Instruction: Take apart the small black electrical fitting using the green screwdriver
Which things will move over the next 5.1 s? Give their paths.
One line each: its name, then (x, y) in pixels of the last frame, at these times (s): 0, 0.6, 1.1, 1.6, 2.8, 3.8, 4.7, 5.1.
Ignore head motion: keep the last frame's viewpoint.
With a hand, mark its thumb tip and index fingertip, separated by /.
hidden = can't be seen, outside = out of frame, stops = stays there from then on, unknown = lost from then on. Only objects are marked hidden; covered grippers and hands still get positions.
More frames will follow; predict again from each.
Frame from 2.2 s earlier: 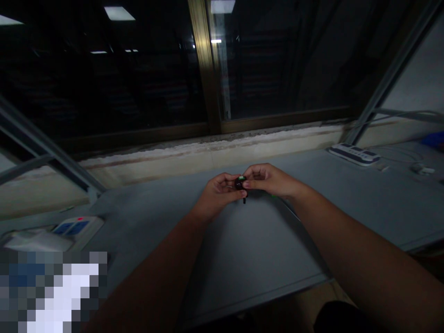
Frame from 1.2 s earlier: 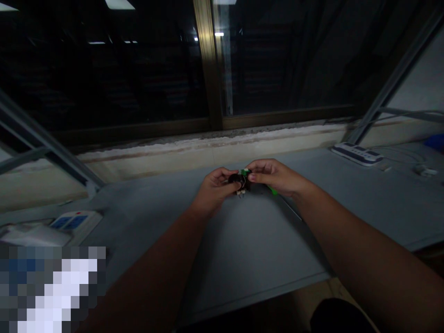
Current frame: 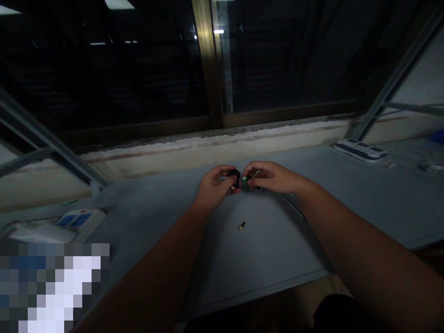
small round green button: (244, 181) (243, 194) stops
thin metal contact strip: (232, 191) (233, 183) hidden hidden (238, 200) stops
green and black screwdriver: (277, 191) (277, 191) (277, 191) (277, 191) (277, 191) (277, 191) (281, 187) (286, 182)
left hand: (240, 177)/(236, 170) (235, 178)/(235, 167) (242, 180)/(234, 162) (245, 198)/(249, 177) (231, 173)/(232, 164) (227, 170)/(231, 166) (238, 176)/(227, 163) (234, 173)/(229, 169)
right hand: (248, 184)/(245, 179) (250, 187)/(244, 187) (253, 170)/(248, 171) (251, 169)/(247, 170) (254, 176)/(255, 174) (256, 171)/(258, 173) (266, 175)/(263, 171) (275, 173)/(270, 170)

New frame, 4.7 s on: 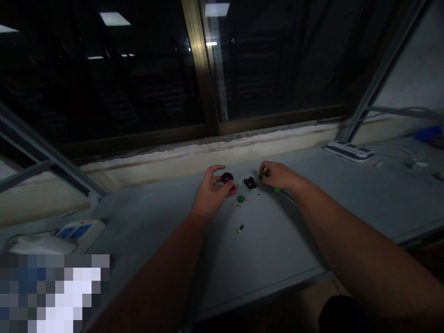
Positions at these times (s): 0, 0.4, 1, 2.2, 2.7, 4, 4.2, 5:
black fitting half-shell with round end: (228, 179) (228, 184) (226, 182) (237, 184) (211, 182) (213, 194) (211, 194) (204, 197)
black fitting half-shell with inner slots: (250, 183) (250, 183) (250, 183) (250, 183) (251, 182) (249, 176) (244, 175) (236, 184)
left hand: (235, 181)/(224, 168) (231, 178)/(226, 174) (230, 181)/(226, 175) (239, 187)/(242, 182) (216, 183)/(217, 178) (216, 197)/(213, 189) (214, 189)/(216, 174) (241, 192)/(237, 181)
right hand: (263, 179)/(260, 175) (271, 176)/(266, 174) (280, 186)/(272, 187) (270, 194)/(265, 190) (259, 179)/(250, 176) (256, 179)/(251, 178) (250, 178)/(246, 178) (244, 184)/(247, 179)

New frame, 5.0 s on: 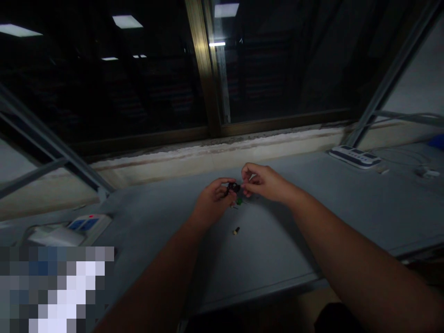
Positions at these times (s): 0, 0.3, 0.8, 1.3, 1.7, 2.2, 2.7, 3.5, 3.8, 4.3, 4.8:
black fitting half-shell with inner slots: (233, 188) (233, 192) (233, 195) (233, 194) (226, 191) (215, 189) (220, 183) (219, 183) (220, 184) stops
small round green button: (239, 201) (239, 201) (239, 201) (239, 201) (239, 201) (239, 201) (239, 201) (239, 201) (240, 202) (232, 201) (231, 186)
thin metal contact strip: (234, 207) hidden hidden hidden hidden (231, 203) (236, 183) (242, 192) hidden hidden hidden
left hand: (239, 194)/(236, 183) (240, 200)/(239, 185) (240, 201)/(239, 187) (241, 201)/(240, 187) (238, 191)/(234, 185) (218, 181)/(219, 176) (220, 179)/(217, 174) (220, 181)/(218, 177) (217, 179)/(219, 177) (217, 178)/(220, 177) (221, 180)/(224, 179)
right hand: (243, 187)/(245, 182) (241, 190)/(247, 188) (244, 191)/(239, 193) (243, 192)/(241, 192) (237, 191)/(236, 190) (234, 210)/(232, 208) (238, 189)/(243, 186) (244, 194)/(244, 193) (241, 208)/(240, 198) (239, 207)/(230, 204) (235, 189)/(230, 184)

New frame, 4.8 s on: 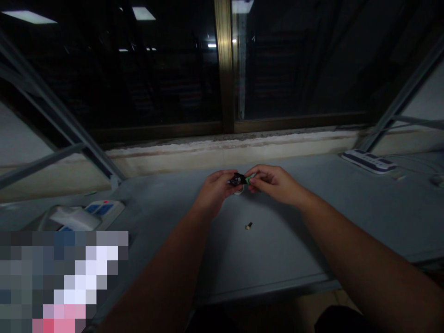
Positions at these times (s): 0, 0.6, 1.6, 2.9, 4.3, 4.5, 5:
small round green button: (248, 179) (251, 180) (245, 183) hidden hidden hidden (239, 184)
left hand: (235, 174)/(237, 173) (236, 177)/(240, 175) (243, 181)/(247, 178) (251, 184)/(247, 176) (241, 178)/(238, 174) (240, 178)/(237, 176) (244, 175)/(236, 177)

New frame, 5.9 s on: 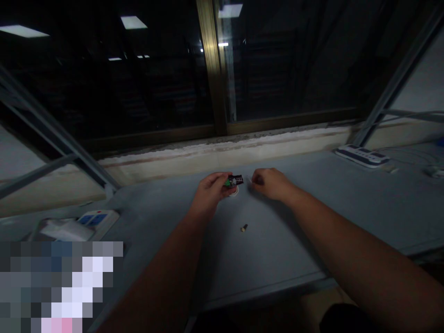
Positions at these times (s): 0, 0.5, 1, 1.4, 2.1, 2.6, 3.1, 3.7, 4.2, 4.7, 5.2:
brass terminal with dark tip: (243, 228) (243, 228) (243, 228) (243, 228) (243, 228) (243, 228) (243, 228) (243, 228) (243, 228) (244, 226) (242, 188)
thin metal contact strip: (250, 180) (245, 173) (242, 178) (241, 180) (240, 182) (241, 183) (239, 185) (239, 187) hidden hidden hidden
left hand: (230, 174)/(230, 176) (237, 184)/(233, 175) (238, 181)/(233, 178) (238, 181)/(233, 179) (237, 183)/(233, 179) (236, 185)/(238, 182) (237, 185)/(238, 182) (236, 185)/(237, 182) (241, 185)/(234, 185) (237, 180)/(231, 178) (238, 182)/(236, 178)
right hand: (254, 184)/(254, 185) (248, 175)/(246, 170) (245, 178)/(245, 173) (247, 181)/(246, 180) (243, 182)/(244, 183) (242, 183)/(245, 182) (240, 183)/(242, 183) (240, 183)/(245, 185) (239, 181)/(244, 178) (246, 232)/(242, 230) (245, 190)/(241, 191)

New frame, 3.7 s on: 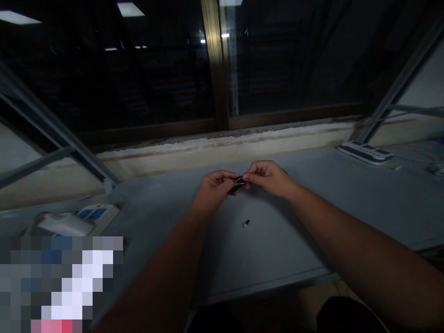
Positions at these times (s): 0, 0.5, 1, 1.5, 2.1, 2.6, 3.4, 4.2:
black fitting half-shell with inner slots: (238, 184) (238, 184) (232, 180) (234, 183) (234, 183) (232, 181) (230, 181) (236, 200)
brass terminal with dark tip: (246, 223) (246, 223) (245, 222) (245, 184) (243, 182) (244, 182) (242, 180) (246, 204)
left hand: (238, 181)/(239, 178) (243, 180)/(235, 181) (239, 176)/(233, 173) (240, 177)/(238, 174) (243, 179)/(242, 175) (246, 183)/(244, 176) (244, 182)/(241, 179) (243, 211)/(245, 199)
right hand: (242, 179)/(247, 180) (242, 177)/(246, 174) (248, 228)/(244, 226) (247, 186)/(243, 187) (246, 184)/(248, 185) (246, 185)/(253, 185) (244, 186)/(243, 177) (243, 202)/(246, 200)

